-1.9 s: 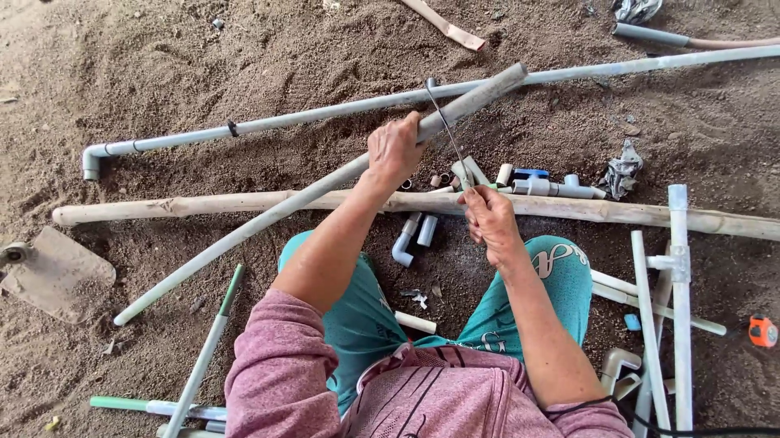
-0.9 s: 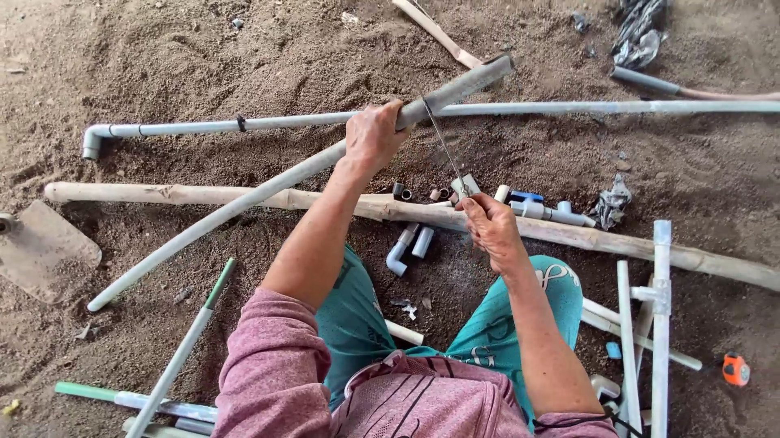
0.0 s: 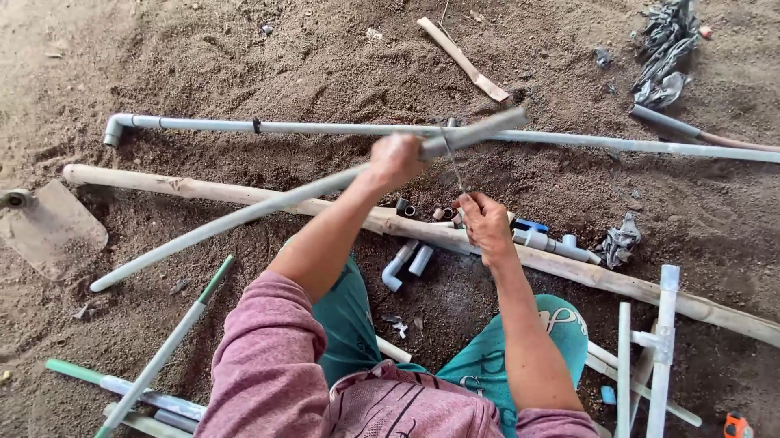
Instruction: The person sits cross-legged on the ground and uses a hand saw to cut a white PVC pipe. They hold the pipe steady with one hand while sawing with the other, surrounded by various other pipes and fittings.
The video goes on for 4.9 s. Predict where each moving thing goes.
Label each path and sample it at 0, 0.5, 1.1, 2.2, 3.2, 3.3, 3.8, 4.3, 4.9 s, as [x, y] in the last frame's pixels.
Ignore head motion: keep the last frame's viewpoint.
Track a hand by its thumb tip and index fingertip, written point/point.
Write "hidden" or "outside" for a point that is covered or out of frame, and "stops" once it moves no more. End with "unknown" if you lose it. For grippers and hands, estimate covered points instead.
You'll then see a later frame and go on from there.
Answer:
long grey-white PVC pipe: [307, 191] [313, 200] [309, 192] [332, 194] [329, 191] [331, 197] [335, 202] [338, 204] [328, 196]
thin hand saw blade: [451, 158] [454, 158] [456, 164] [481, 174] [469, 176] stops
left hand: [424, 161]/[419, 159] [432, 176]/[426, 170] [426, 158]/[421, 152] [449, 165]/[443, 161] [437, 165]/[433, 156] [442, 173]/[437, 164] [448, 177]/[443, 170] [450, 186]/[445, 172] [440, 168]/[438, 160]
right hand: [464, 194]/[455, 204] [465, 195]/[456, 206] [467, 203]/[459, 213] [488, 204]/[477, 215] [482, 222]/[471, 229] [483, 217]/[472, 225] [483, 211]/[472, 218] [484, 213]/[472, 219] [480, 220]/[469, 224]

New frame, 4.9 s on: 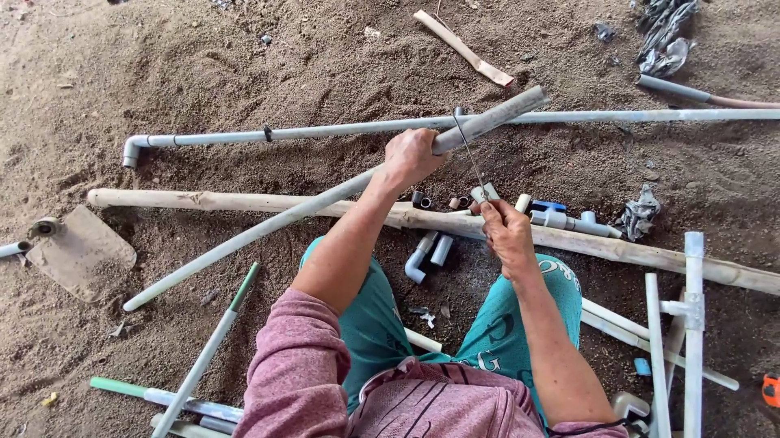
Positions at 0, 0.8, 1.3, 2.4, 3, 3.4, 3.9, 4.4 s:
long grey-white PVC pipe: [331, 196] [328, 190] [327, 194] [342, 203] [336, 208] [341, 209] [338, 210] [329, 199]
thin hand saw blade: [470, 156] [465, 155] [467, 158] [472, 148] [470, 159] [462, 133] [463, 139] [459, 144]
left hand: [441, 154]/[438, 147] [431, 149]/[428, 140] [436, 155]/[430, 142] [453, 169]/[446, 159] [450, 169]/[445, 163] [454, 167]/[447, 153] [448, 164]/[444, 159] [436, 158]/[431, 152]
right hand: [485, 203]/[475, 209] [478, 198]/[470, 205] [482, 203]/[473, 210] [487, 189]/[476, 196] [487, 212]/[477, 217] [477, 186]/[470, 192] [477, 194]/[471, 200] [476, 205]/[468, 212]

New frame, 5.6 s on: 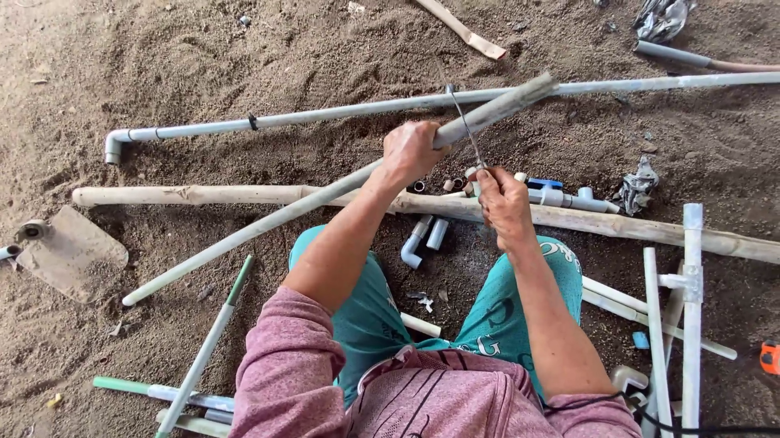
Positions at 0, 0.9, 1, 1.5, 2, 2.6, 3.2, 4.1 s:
long grey-white PVC pipe: [334, 191] [331, 193] [338, 197] [320, 193] [313, 192] [320, 186] [339, 183] [332, 194]
thin hand saw blade: [467, 129] [464, 139] [467, 134] [458, 143] [452, 149] [459, 140] [485, 150] [496, 157]
left hand: [440, 150]/[436, 142] [436, 150]/[429, 142] [440, 157]/[434, 151] [426, 150]/[419, 142] [421, 150]/[412, 138] [427, 138]/[421, 132] [447, 140]/[438, 131] [442, 141]/[435, 135]
right hand: [482, 171]/[471, 179] [484, 187]/[472, 194] [484, 181]/[472, 187] [478, 188]/[466, 194] [475, 203]/[464, 209] [477, 190]/[468, 195] [504, 203]/[491, 203] [509, 197]/[494, 200]

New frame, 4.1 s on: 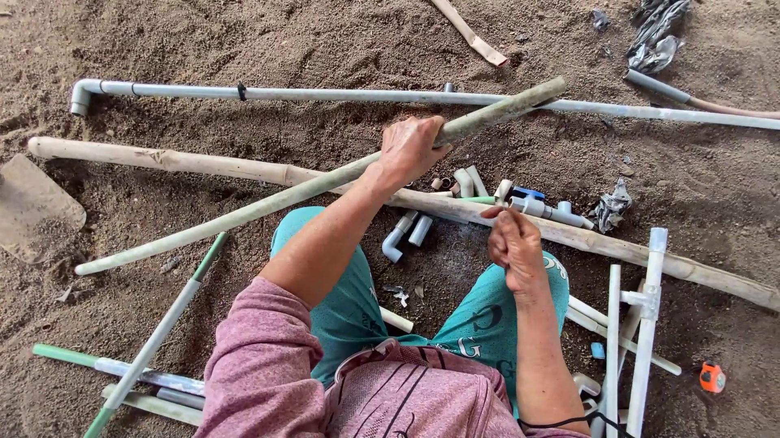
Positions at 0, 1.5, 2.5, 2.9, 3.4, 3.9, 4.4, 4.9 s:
long grey-white PVC pipe: [322, 184] [327, 192] [346, 196] [340, 194] [338, 196] stops
thin hand saw blade: [496, 170] [492, 141] [476, 147] [476, 146] [476, 145] [471, 135] stops
left hand: [442, 145]/[436, 138] [442, 174]/[433, 165] [451, 179]/[444, 170] [445, 170]/[442, 161] [443, 172]/[441, 167] [444, 176]/[439, 172] stops
right hand: [504, 212]/[488, 213] [503, 202]/[488, 207] [495, 212]/[483, 218] [490, 212]/[478, 217] [486, 208]/[473, 212] [482, 198]/[470, 204] [481, 191]/[469, 198] [475, 199]/[465, 206]

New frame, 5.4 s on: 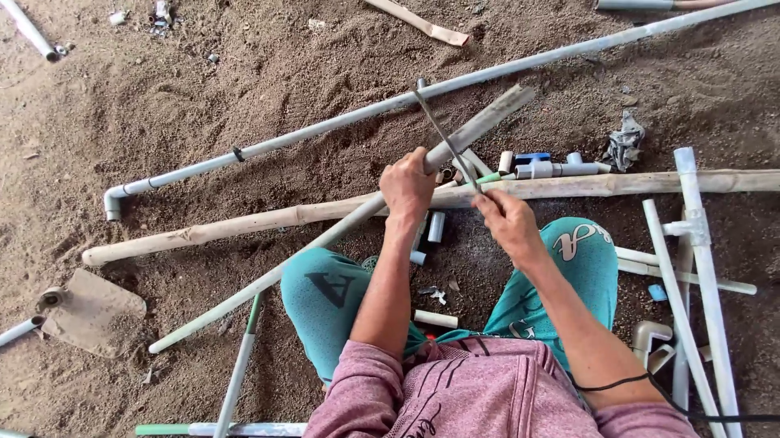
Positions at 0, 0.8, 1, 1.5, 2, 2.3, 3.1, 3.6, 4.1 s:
thin hand saw blade: [446, 140] [452, 123] [451, 138] [452, 134] [449, 127] [448, 144] [445, 141] [453, 140] [447, 144]
left hand: [431, 168]/[425, 167] [448, 171]/[443, 169] [437, 167]/[433, 167] [443, 174]/[438, 169] [443, 176]/[438, 170] [433, 173]/[426, 166] [437, 175]/[430, 169] [446, 176]/[438, 171] [436, 175]/[427, 169]
right hand: [477, 195]/[472, 205] [484, 178]/[475, 187] [485, 197]/[479, 206] [481, 189]/[477, 199] [481, 187]/[475, 192] [482, 203]/[477, 210] [478, 201]/[475, 208] [487, 199]/[480, 206] [484, 203]/[476, 213]

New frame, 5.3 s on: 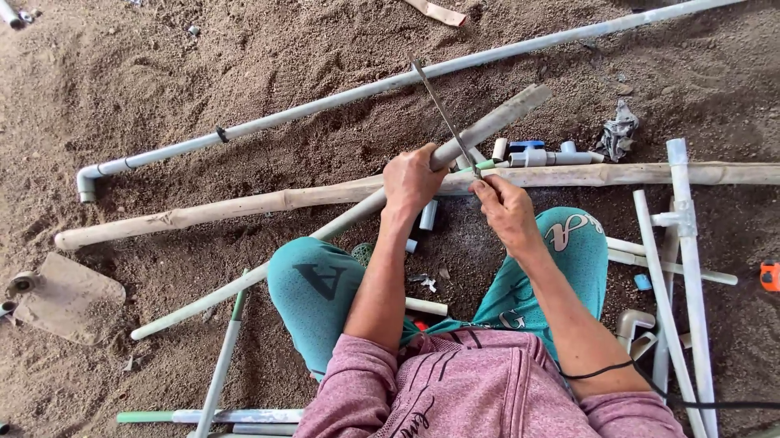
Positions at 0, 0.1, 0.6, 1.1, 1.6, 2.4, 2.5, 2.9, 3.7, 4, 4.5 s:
thin hand saw blade: [446, 119] [445, 133] [445, 139] [444, 138] [445, 135] [444, 141] [447, 129] [447, 143] [446, 144] [454, 126] [449, 124]
left hand: [447, 171]/[435, 157] [437, 166]/[427, 151] [432, 166]/[422, 156] [427, 163]/[420, 153] [430, 167]/[422, 158] [421, 161]/[416, 158] [436, 170]/[428, 163] [425, 166]/[419, 160] [422, 165]/[416, 161] [445, 180]/[440, 175] [441, 177]/[436, 170]
right hand: [478, 181]/[469, 191] [481, 193]/[472, 202] [481, 201]/[474, 212] [482, 202]/[472, 211] [478, 195]/[471, 210] [480, 206]/[471, 215] [481, 194]/[473, 205] [481, 204]/[472, 214] [480, 205]/[471, 214] [482, 188]/[474, 196] [481, 184]/[472, 195]

